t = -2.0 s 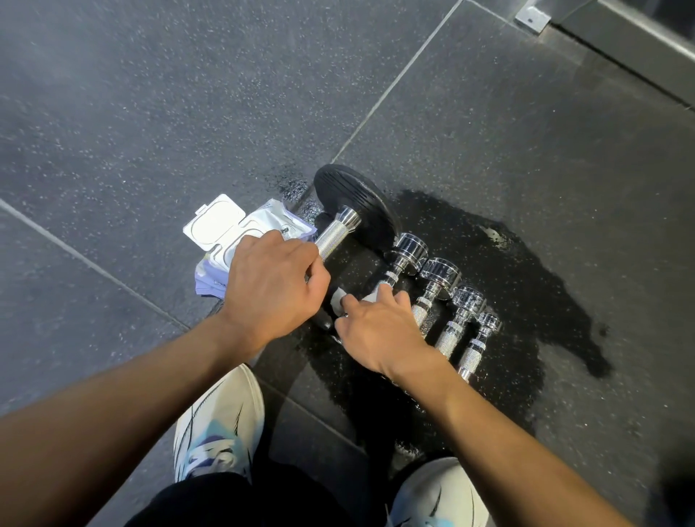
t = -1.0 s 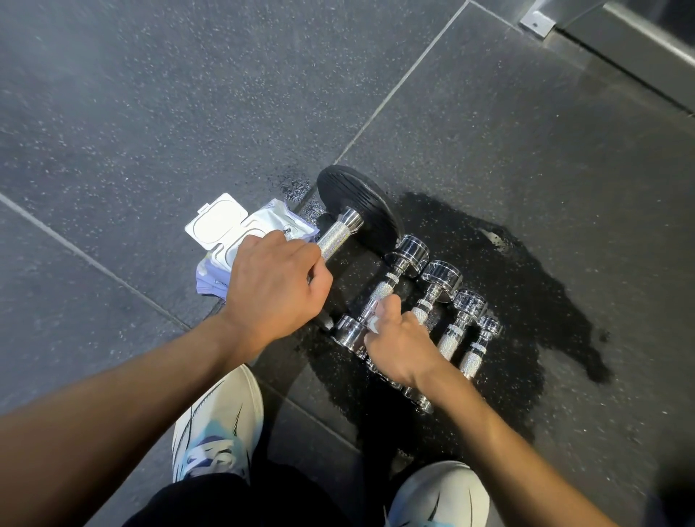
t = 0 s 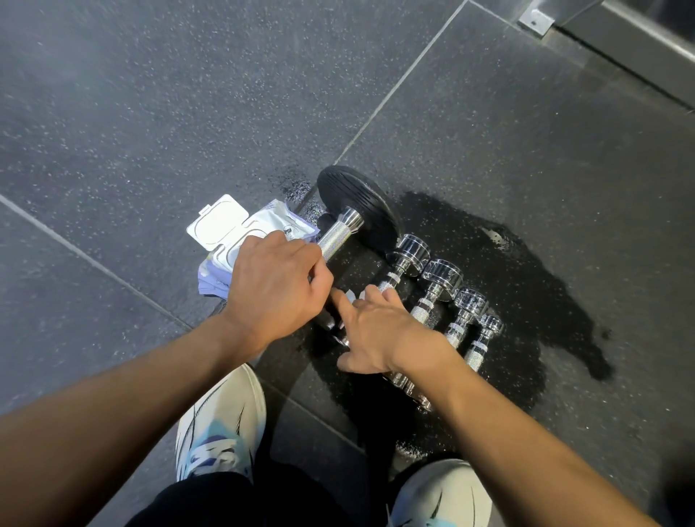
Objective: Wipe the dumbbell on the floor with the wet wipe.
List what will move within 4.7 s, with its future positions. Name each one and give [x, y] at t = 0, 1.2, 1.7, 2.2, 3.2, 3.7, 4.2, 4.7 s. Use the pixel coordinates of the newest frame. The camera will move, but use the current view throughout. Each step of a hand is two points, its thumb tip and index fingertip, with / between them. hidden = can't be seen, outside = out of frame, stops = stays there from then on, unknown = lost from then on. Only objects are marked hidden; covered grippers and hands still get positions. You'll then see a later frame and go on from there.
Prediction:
white wet wipe: [353, 298] [373, 321] [345, 301] [357, 315] [376, 328] [374, 312] [394, 299] [408, 272]
right hand: [337, 354]/[331, 286] [351, 365]/[370, 289] [341, 355]/[350, 297] [372, 341]/[354, 320] [388, 328]/[373, 328] [379, 310]/[385, 296] [402, 319]/[390, 296] [405, 297]/[410, 263]

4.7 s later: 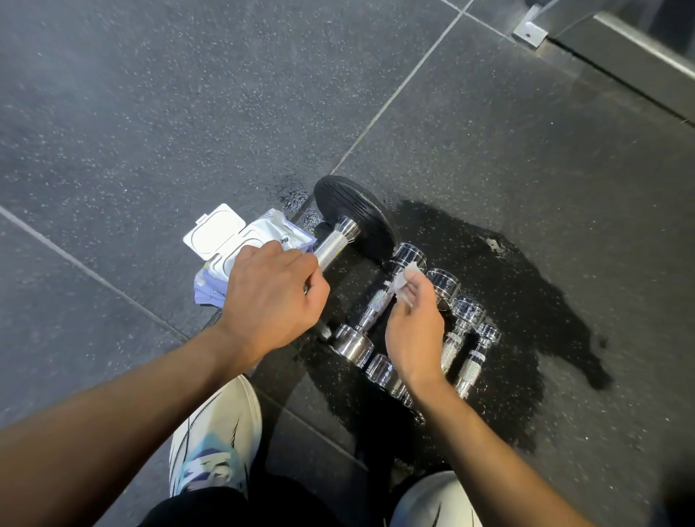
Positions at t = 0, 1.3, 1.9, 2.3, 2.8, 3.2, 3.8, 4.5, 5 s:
white wet wipe: [405, 281] [461, 272] [439, 269] [393, 338] [392, 337] [387, 337] [421, 300] [426, 311] [401, 351]
right hand: [402, 306]/[407, 272] [477, 277]/[466, 262] [458, 307]/[437, 272] [433, 361]/[386, 335] [437, 356]/[389, 333] [422, 358]/[385, 340] [435, 341]/[427, 308] [430, 338]/[426, 309] [426, 364]/[395, 359]

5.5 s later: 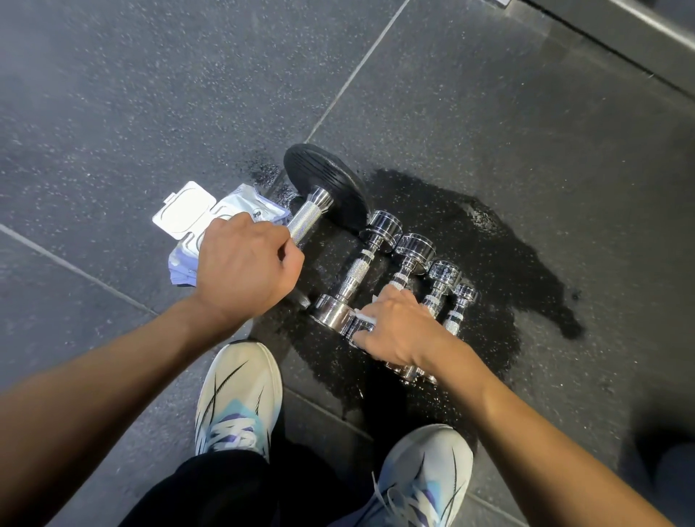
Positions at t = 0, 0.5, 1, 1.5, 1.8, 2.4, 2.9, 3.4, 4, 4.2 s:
white wet wipe: [366, 316] [377, 330] [388, 344] [390, 332] [393, 328] [373, 335] [357, 335] [359, 336] [360, 343] [373, 345]
right hand: [354, 335]/[359, 312] [341, 356]/[363, 327] [376, 369]/[386, 319] [373, 370]/[383, 299] [389, 365]/[390, 319] [382, 363]/[369, 331] [351, 349]/[357, 323] [355, 353]/[363, 318] [345, 340]/[380, 328] [360, 351]/[385, 328]

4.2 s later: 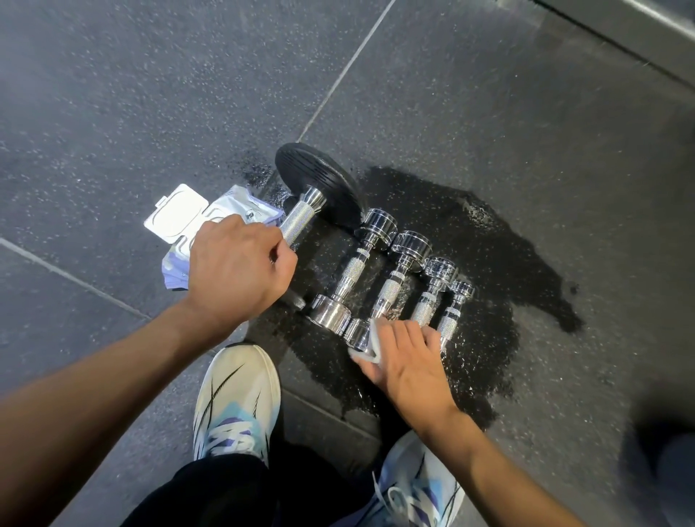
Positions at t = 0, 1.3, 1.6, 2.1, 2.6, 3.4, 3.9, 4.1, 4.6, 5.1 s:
white wet wipe: [370, 344] [367, 341] [383, 353] [380, 348] [417, 328] [422, 312] [420, 318] [421, 311] [425, 334] [475, 280]
left hand: [275, 241]/[256, 265] [278, 240]/[259, 264] [277, 242]/[259, 265] [276, 243]/[258, 265] [282, 247]/[268, 261] [412, 296]/[411, 276] [425, 276]/[401, 299] [417, 262]/[387, 300] [441, 293]/[435, 303] [402, 328]/[411, 309]
right hand: [357, 351]/[382, 327] [352, 351]/[374, 322] [362, 359]/[395, 342] [359, 357]/[388, 336] [396, 321]/[397, 314] [448, 315]/[450, 300] [456, 325]/[449, 325] [480, 310]/[478, 331] [429, 329]/[425, 317] [496, 276]/[493, 272]

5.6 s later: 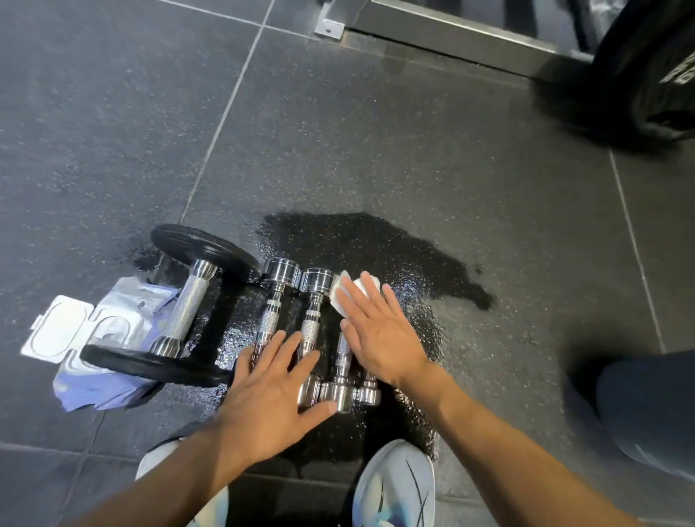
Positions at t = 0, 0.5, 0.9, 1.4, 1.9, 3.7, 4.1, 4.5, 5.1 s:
white wet wipe: [350, 291] [339, 319] [344, 286] [339, 347] [340, 366] [331, 387] [333, 402] [321, 390] [320, 393]
left hand: [334, 398]/[315, 342] [308, 432]/[318, 344] [294, 427]/[315, 346] [285, 428]/[315, 346] [280, 429]/[314, 345] [284, 427]/[314, 348] stops
right hand: [349, 322]/[343, 288] [353, 349]/[336, 316] [384, 314]/[350, 279] [351, 361]/[325, 343] [342, 399]/[319, 371] [341, 417]/[332, 383] [342, 431]/[328, 406] [320, 411]/[322, 382] [312, 405]/[324, 372]

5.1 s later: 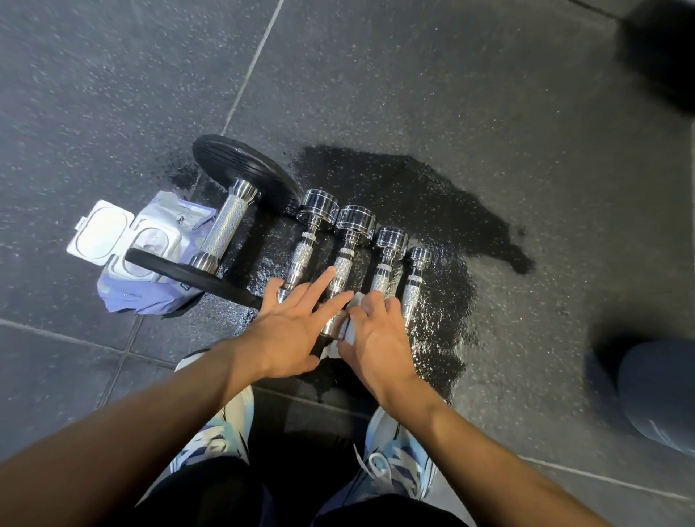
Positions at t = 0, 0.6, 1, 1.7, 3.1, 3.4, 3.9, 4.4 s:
white wet wipe: [346, 329] [375, 336] [371, 340] [368, 315] [375, 272] [374, 274] [366, 299] [377, 268]
right hand: [338, 339]/[352, 311] [378, 355]/[389, 328] [366, 352]/[377, 324] [390, 332]/[367, 315] [390, 293]/[373, 269] [392, 289]/[369, 271] [375, 321]/[360, 309] [387, 274]/[379, 260]

